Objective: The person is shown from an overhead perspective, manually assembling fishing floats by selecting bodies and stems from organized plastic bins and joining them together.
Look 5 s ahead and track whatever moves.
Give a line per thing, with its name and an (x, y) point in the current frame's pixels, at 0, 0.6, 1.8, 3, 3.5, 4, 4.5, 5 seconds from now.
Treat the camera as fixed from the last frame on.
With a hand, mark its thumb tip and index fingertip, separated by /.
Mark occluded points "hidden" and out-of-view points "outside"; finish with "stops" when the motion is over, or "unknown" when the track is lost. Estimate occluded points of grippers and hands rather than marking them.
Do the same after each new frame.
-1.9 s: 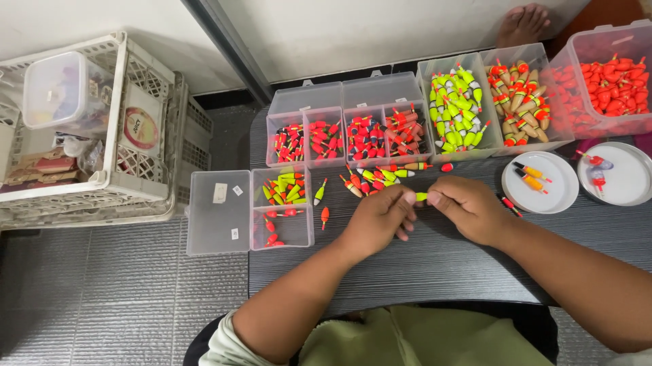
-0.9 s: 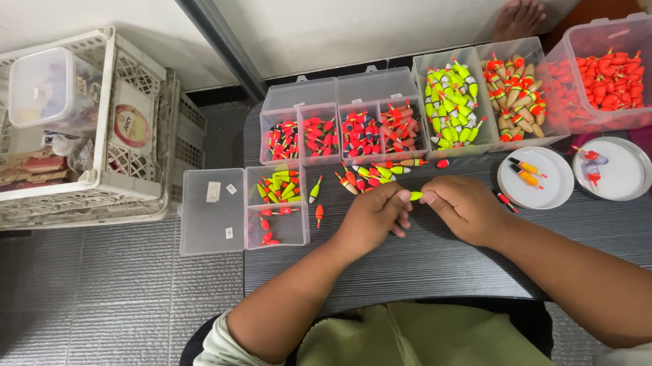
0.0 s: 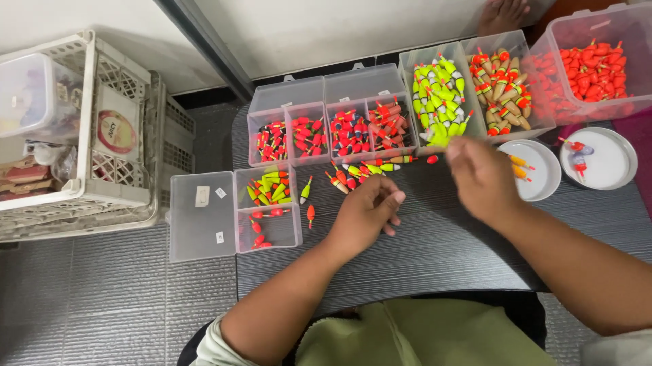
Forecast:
red and black fishing float: hidden (387, 185) (398, 189) (402, 192) (402, 192) (402, 196) hidden hidden
left hand: (399, 195)/(398, 197) (379, 180)/(381, 183) (387, 191)/(390, 191) (392, 199)/(388, 196) (392, 199)/(387, 195) (388, 202)/(387, 197) (265, 164)/(262, 156) (310, 191)/(312, 190)
right hand: (452, 151)/(447, 149) (398, 189)/(398, 178) (406, 188)/(402, 181) (405, 193)/(401, 187) (405, 193)/(404, 184) (406, 200)/(402, 189) (405, 198)/(395, 188) (402, 202)/(395, 190)

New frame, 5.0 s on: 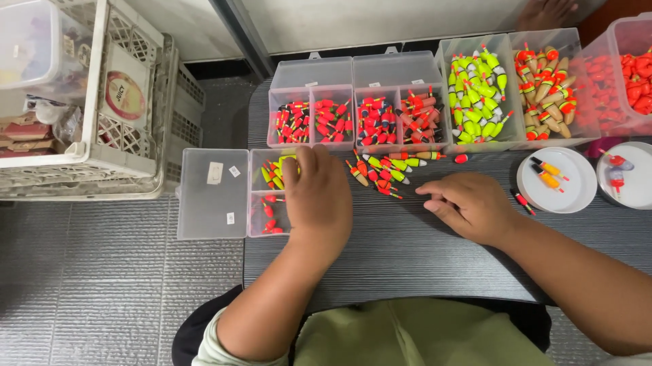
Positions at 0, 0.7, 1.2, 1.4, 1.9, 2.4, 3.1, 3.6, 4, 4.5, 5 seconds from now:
left hand: (327, 180)/(330, 179) (407, 190)/(403, 177) (427, 215)/(415, 190) (422, 198)/(415, 197) (425, 205)/(420, 193) (418, 203)/(414, 186) stops
right hand: (426, 202)/(419, 188) (425, 206)/(425, 177) (425, 204)/(420, 194) (426, 201)/(422, 194) (434, 195)/(425, 202) (435, 193)/(424, 199) (434, 198)/(426, 202) (436, 194)/(425, 197) stops

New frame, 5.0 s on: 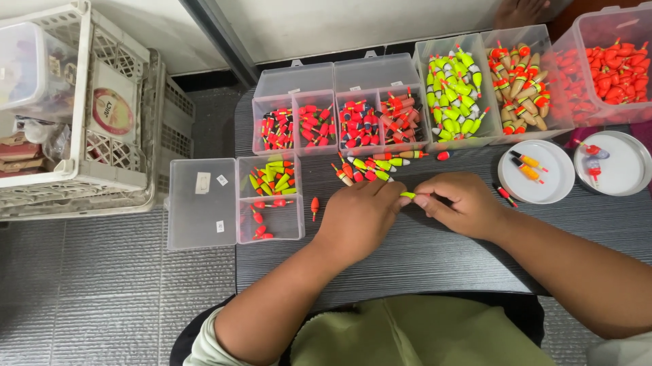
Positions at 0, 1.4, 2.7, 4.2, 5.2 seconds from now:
left hand: (400, 201)/(399, 190) (402, 203)/(401, 190) (359, 198)/(369, 186) (398, 202)/(398, 193) (402, 199)/(400, 192)
right hand: (418, 197)/(408, 196) (418, 199)/(410, 196) (465, 150)/(462, 117) (414, 198)/(408, 199) (416, 198)/(409, 196)

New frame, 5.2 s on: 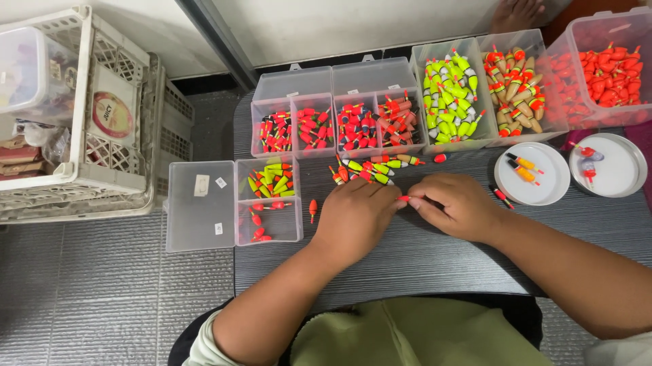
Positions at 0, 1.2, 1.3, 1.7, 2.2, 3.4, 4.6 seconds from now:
tan fishing float with orange tip: (337, 178) (337, 178) (337, 178) (337, 178) (337, 178) hidden (412, 192)
left hand: (399, 202)/(397, 194) (402, 203)/(399, 194) (401, 201)/(399, 193) (399, 203)/(400, 196) (395, 201)/(399, 195) (341, 196)/(337, 187) (396, 199)/(403, 201)

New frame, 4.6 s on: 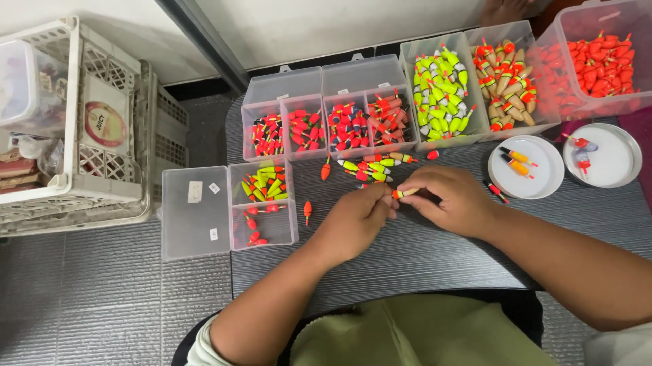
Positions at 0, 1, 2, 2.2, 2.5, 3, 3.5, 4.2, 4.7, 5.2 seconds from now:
left hand: (389, 199)/(397, 201) (388, 201)/(393, 202) (386, 202)/(392, 201) (392, 202)/(394, 198) (388, 195)/(392, 202) (389, 193)/(390, 190) (364, 197)/(371, 182) (394, 209)/(390, 184) (396, 205)/(395, 195) (396, 206)/(394, 197)
right hand: (404, 197)/(396, 188) (395, 199)/(395, 185) (401, 196)/(402, 198) (401, 198)/(403, 197) (402, 198)/(402, 191) (404, 195)/(403, 192) (474, 129)/(491, 93) (406, 201)/(402, 197) stops

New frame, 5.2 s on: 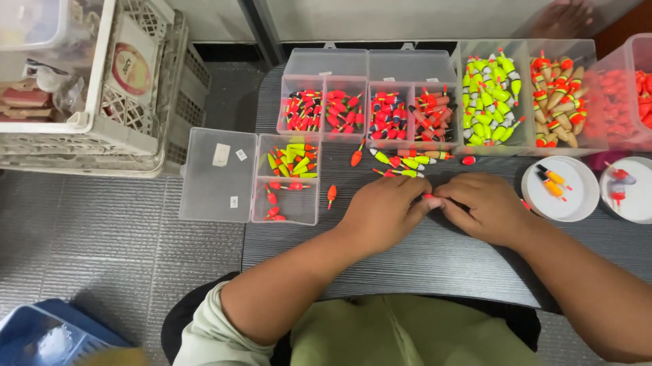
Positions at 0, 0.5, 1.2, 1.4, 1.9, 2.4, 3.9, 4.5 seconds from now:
red fishing float with dark band: (428, 197) (429, 198) (430, 200) (431, 196) (419, 181) (423, 181) (431, 193) (428, 193)
left hand: (431, 202)/(428, 193) (427, 206)/(427, 192) (429, 206)/(429, 191) (433, 202)/(428, 191) (390, 149)/(395, 127) (413, 174)/(425, 164) (431, 200)/(428, 197) (429, 198)/(426, 194)
right hand: (439, 201)/(431, 198) (438, 200)/(430, 194) (441, 199)/(439, 200) (443, 197)/(434, 193) (439, 192)/(432, 180) (431, 189)/(431, 180) (443, 193)/(438, 196) (442, 195)/(427, 192)

